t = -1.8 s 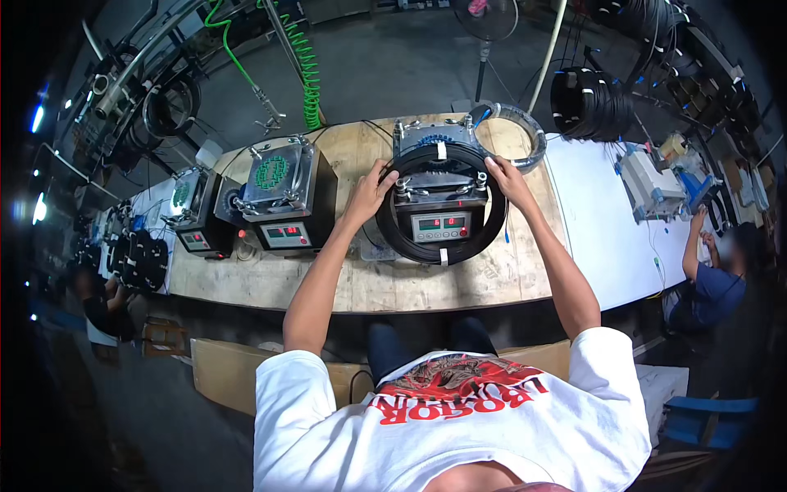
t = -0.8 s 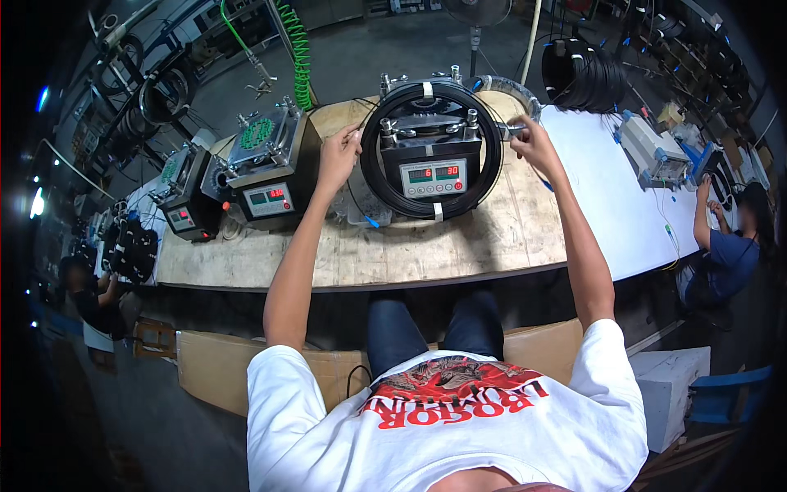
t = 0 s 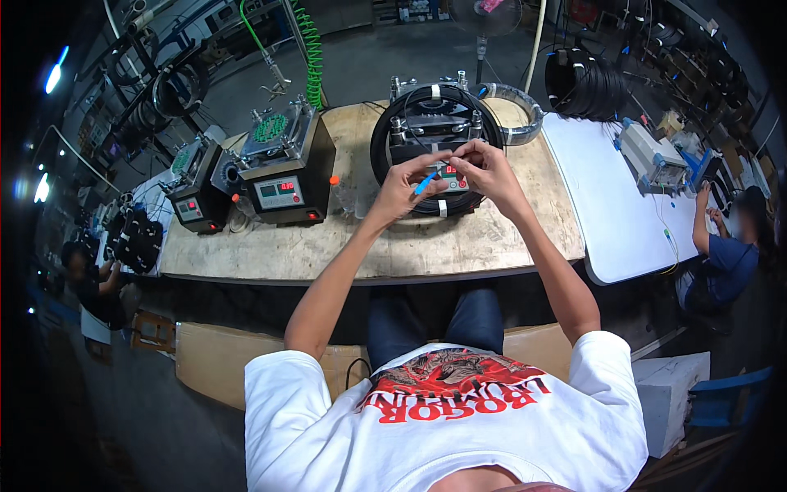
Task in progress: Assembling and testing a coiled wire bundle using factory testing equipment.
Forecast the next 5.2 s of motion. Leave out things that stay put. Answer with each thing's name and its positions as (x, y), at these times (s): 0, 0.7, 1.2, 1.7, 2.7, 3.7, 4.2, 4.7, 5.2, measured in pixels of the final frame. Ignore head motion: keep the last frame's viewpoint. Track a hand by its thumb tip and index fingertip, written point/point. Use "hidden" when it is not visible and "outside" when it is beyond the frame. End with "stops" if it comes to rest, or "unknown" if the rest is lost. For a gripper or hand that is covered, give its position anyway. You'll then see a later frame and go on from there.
left hand: (449, 184)/(449, 151) (368, 106)/(384, 98) (390, 64)/(390, 67) (409, 70)/(409, 73) (410, 76)/(404, 78) (424, 90)/(421, 88) (427, 81)/(437, 81) (423, 95)/(423, 90) (427, 88)/(427, 82)
right hand: (453, 160)/(454, 160) (518, 118)/(500, 122) (474, 69)/(470, 71) (451, 63)/(454, 58) (447, 85)/(444, 84) (435, 75)/(446, 86) (443, 75)/(451, 86) (441, 74)/(446, 86) (441, 87)/(455, 83)

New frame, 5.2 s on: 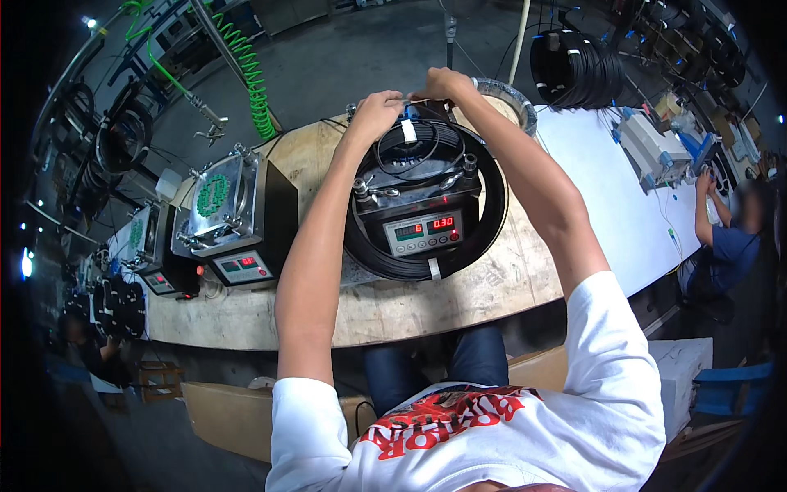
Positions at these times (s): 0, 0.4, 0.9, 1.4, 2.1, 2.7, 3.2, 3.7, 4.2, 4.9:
left hand: (399, 107)/(398, 95) (395, 104)/(393, 95) (399, 104)/(399, 95) (403, 104)/(404, 92) (402, 101)/(404, 91) (402, 101)/(402, 92) (404, 100)/(403, 91) (391, 63)/(387, 61) (349, 95)/(353, 103) (337, 96)/(343, 99)
right hand: (416, 99)/(433, 89) (453, 81)/(453, 84) (439, 80)/(437, 79) (456, 77)/(451, 75) (453, 76)/(450, 71) (449, 74)/(449, 84) (444, 70)/(454, 80) (424, 104)/(423, 86) (424, 108)/(419, 90) (453, 131)/(435, 115)

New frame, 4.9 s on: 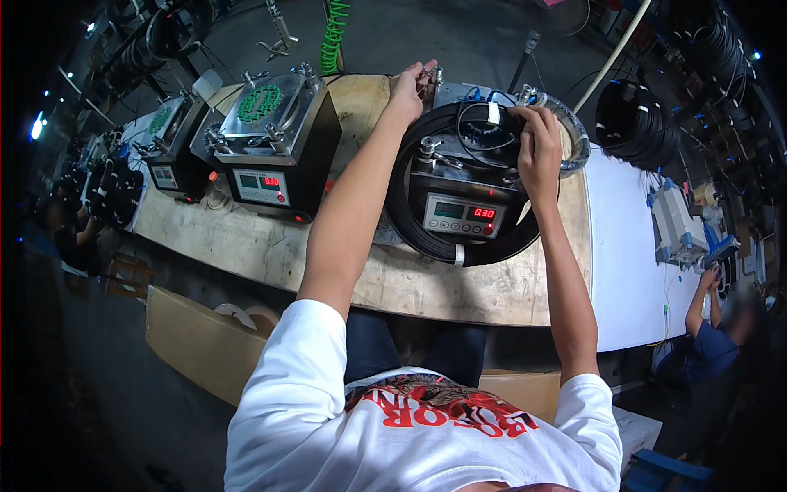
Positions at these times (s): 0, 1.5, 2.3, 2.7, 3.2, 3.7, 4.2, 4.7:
left hand: (418, 58)/(421, 63) (415, 67)/(412, 69) (412, 155)/(407, 152) (417, 163)/(411, 158) (414, 166)/(410, 157) (414, 163)/(410, 156) (423, 159)/(400, 121) (416, 156)/(411, 125)
right hand: (526, 133)/(517, 111) (528, 133)/(516, 116) (534, 133)/(521, 115) (533, 133)/(521, 116) (532, 133)/(519, 116) (532, 162)/(546, 141) (509, 177)/(546, 155) (554, 179)/(549, 184)

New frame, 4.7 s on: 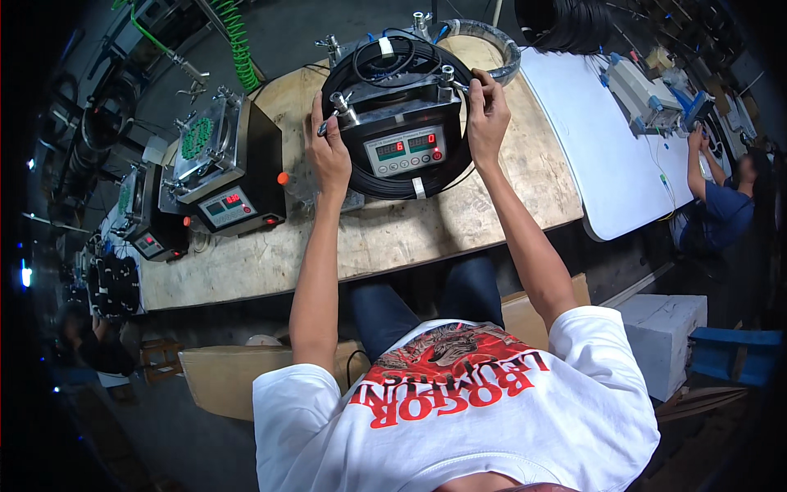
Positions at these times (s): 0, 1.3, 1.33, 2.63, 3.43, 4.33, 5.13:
right hand: (476, 82)/(476, 90) (469, 90)/(471, 89) (469, 89)/(471, 90) (432, 155)/(435, 133) (472, 90)/(480, 90) (466, 80)/(479, 94) (422, 16)/(427, 24)

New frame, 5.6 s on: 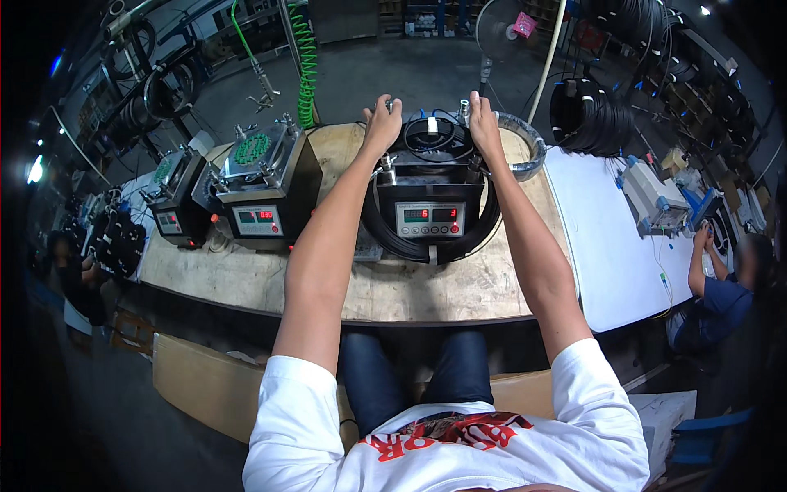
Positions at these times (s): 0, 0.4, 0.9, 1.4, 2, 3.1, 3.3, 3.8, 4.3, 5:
left hand: (400, 102)/(389, 96) (396, 113)/(388, 98) (395, 119)/(400, 97) (396, 120)/(404, 99) (394, 118)/(397, 98) stops
right hand: (475, 96)/(474, 106) (477, 98)/(472, 105) (468, 112)/(466, 95) stops

